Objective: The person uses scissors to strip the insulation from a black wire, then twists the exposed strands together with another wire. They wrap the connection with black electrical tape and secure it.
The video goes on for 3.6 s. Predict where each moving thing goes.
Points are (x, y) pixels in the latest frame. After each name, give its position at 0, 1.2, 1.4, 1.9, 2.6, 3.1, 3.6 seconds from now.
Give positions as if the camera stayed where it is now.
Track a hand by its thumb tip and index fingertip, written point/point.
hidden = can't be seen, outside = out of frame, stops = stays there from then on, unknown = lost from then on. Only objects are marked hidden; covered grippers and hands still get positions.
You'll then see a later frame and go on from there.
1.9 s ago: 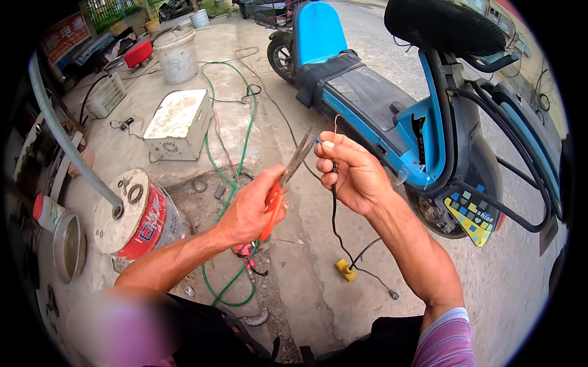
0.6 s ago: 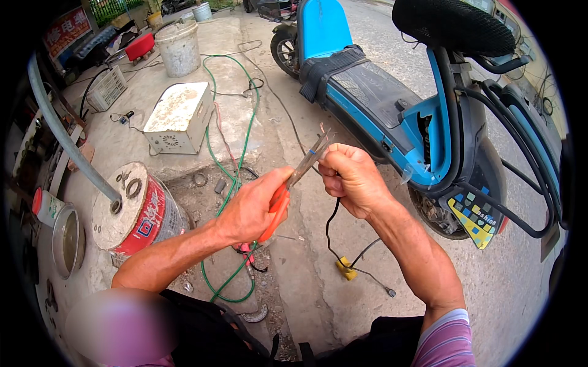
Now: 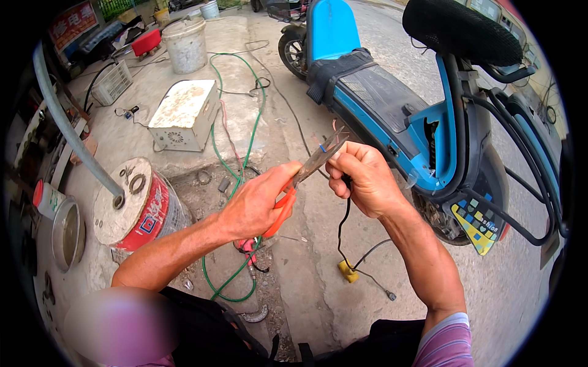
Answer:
orange-handled scissors: (294, 182) (293, 182) (295, 182) (296, 183) (294, 184) (288, 176) (201, 109)
black cable with blue and brown wire ends: (348, 206) (341, 212) (341, 210) (332, 205) (336, 212) (342, 208) (359, 203)
left hand: (289, 201)/(297, 165) (286, 197)/(294, 169) (288, 199)/(295, 169) (288, 203)/(296, 171) (287, 199)/(294, 174) (288, 195)/(289, 161) (228, 135)/(225, 109)
right hand: (329, 155)/(334, 167) (327, 158)/(328, 165) (328, 158)/(328, 164) (329, 153)/(327, 159) (324, 159)/(326, 161) (326, 150)/(334, 155) (359, 147)/(367, 154)

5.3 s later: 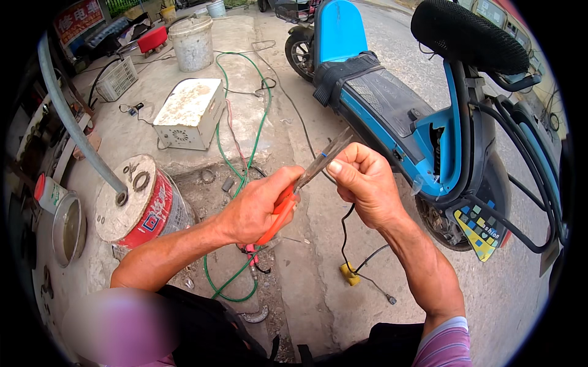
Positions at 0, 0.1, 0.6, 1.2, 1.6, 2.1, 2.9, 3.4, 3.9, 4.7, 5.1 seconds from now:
orange-handled scissors: (297, 186) (297, 186) (295, 184) (260, 144) (290, 139) (279, 135) (292, 180) (294, 185) stops
black cable with blue and brown wire ends: (349, 213) (349, 213) (350, 213) (346, 214) (334, 225) (329, 221) (356, 209) (357, 216) (354, 218) (352, 216) (350, 212)
left hand: (289, 206)/(303, 173) (289, 206)/(303, 173) (287, 205)/(300, 170) (275, 171)/(272, 136) (304, 172)/(303, 126) (297, 165)/(298, 127) (288, 205)/(301, 163) (289, 207)/(303, 171) (289, 209)/(304, 175) (291, 208)/(305, 182) (291, 207)/(306, 175)
right hand: (329, 163)/(333, 167) (329, 163)/(334, 168) (325, 162)/(339, 172) (354, 142)/(329, 163) (336, 165)/(312, 183) (329, 174)/(316, 179) (344, 152)/(336, 155) (336, 168)/(331, 174) (333, 169)/(329, 175) (335, 162)/(331, 173) (335, 165)/(331, 170)

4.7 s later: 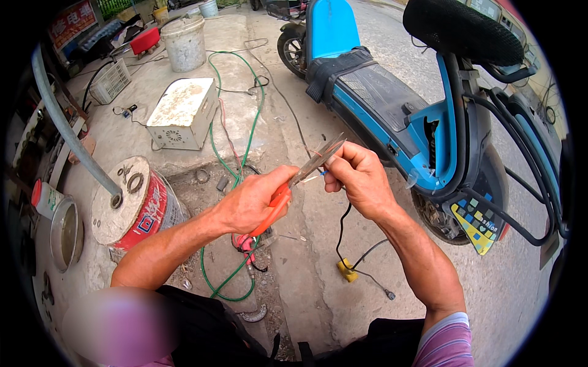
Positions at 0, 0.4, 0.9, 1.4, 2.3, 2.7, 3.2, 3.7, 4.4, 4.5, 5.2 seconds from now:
orange-handled scissors: (290, 183) (291, 181) (295, 189) (284, 176) (287, 184) (283, 174) (279, 153) (285, 155) (281, 161) (277, 160) (287, 179)
black cable with blue and brown wire ends: (346, 212) (344, 208) (346, 217) (350, 215) (352, 223) (348, 219) (337, 212) (320, 217) (322, 214) (318, 214) (351, 207)
left hand: (284, 205)/(298, 178) (284, 204)/(298, 171) (287, 213)/(308, 182) (282, 203)/(296, 170) (282, 201)/(293, 172) (279, 193)/(286, 163) (293, 178)/(292, 139) (293, 181)/(298, 148) (295, 182)/(293, 148) (292, 179)/(288, 146) (286, 197)/(293, 161)
right hand: (327, 157)/(323, 169) (326, 160)/(323, 166) (328, 163)/(330, 166) (339, 152)/(337, 160) (329, 160)/(335, 166) (326, 153)/(335, 163) (324, 169)/(313, 169) (314, 174)/(306, 174) (316, 166)/(306, 173) (315, 169)/(305, 174) (331, 154)/(331, 151)

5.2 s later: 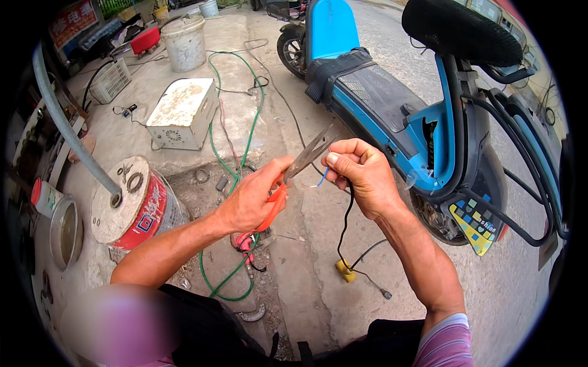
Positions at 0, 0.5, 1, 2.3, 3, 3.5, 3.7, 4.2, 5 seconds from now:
orange-handled scissors: (286, 179) (277, 191) (276, 200) (275, 196) (277, 196) (272, 196) (269, 196) (274, 195) (274, 201)
black cable with blue and brown wire ends: (349, 207) (347, 210) (352, 212) (344, 213) (350, 221) (335, 211) (337, 213) (345, 221) (354, 217)
left hand: (285, 197)/(291, 161) (282, 206)/(292, 177) (279, 206)/(289, 182) (280, 210)/(287, 189) (280, 212)/(288, 191) (279, 214)/(287, 192) (280, 212)/(285, 193) (281, 206)/(287, 185) (289, 217)/(305, 195)
right hand: (329, 154)/(329, 152) (326, 161)/(325, 161) (326, 167)/(325, 170) (323, 169)/(324, 175) (325, 169)/(331, 173) (321, 170)/(324, 173) (321, 170)/(326, 175) (323, 171)/(333, 178) (323, 167)/(320, 170)

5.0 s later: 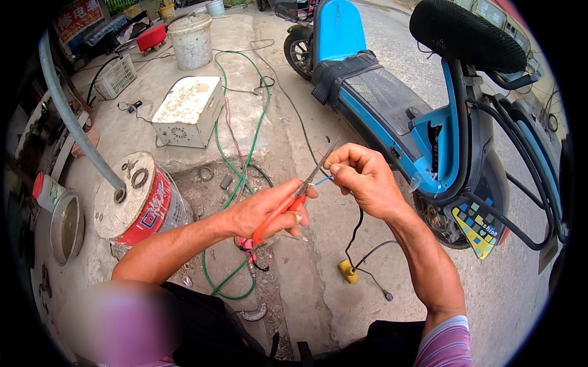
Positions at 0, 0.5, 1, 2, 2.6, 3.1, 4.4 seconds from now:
orange-handled scissors: (299, 194) (287, 213) (279, 272) stops
black cable with blue and brown wire ends: (360, 217) (352, 210) (349, 211) (340, 218) (366, 225) (340, 227) (306, 218)
red and black leads with black connector: hidden hidden (265, 230) (262, 225) (322, 162) (303, 164) (294, 159)
left hand: (296, 216)/(312, 195) (282, 225)/(285, 209) (274, 283)/(279, 272) (259, 230)/(255, 239) (310, 174)/(311, 171) (309, 183)/(312, 177) (297, 164)/(294, 168)
right hand: (331, 167)/(328, 170) (332, 167)/(329, 166) (329, 151)/(321, 154) (315, 169)/(311, 174) (351, 179)/(347, 182) (326, 177)/(322, 179) (306, 175)/(303, 176)

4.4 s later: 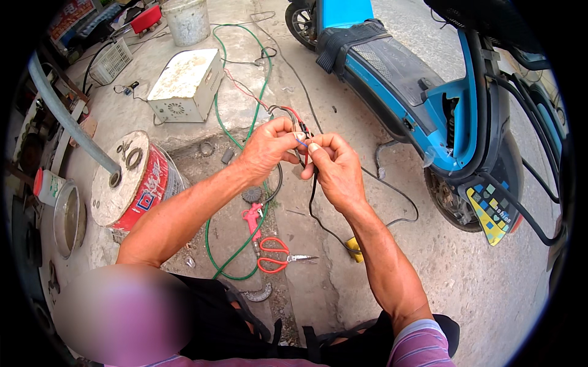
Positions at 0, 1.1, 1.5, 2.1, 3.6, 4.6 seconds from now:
black cable with blue and brown wire ends: (312, 194) (332, 181) (335, 189) (318, 194) (332, 206) (331, 208)
red and black leads with black connector: (296, 122) (292, 123) (295, 128) (294, 126) (305, 135) (308, 142)
left hand: (302, 134)/(298, 138) (293, 131)/(298, 128) (296, 138)/(301, 133) (304, 149)/(305, 144) (290, 139)/(293, 127) (293, 140)/(295, 134)
right hand: (311, 146)/(308, 147) (335, 132)/(333, 128) (328, 134)/(330, 132) (306, 150)/(303, 148) (313, 145)/(312, 152) (313, 144)/(308, 154)

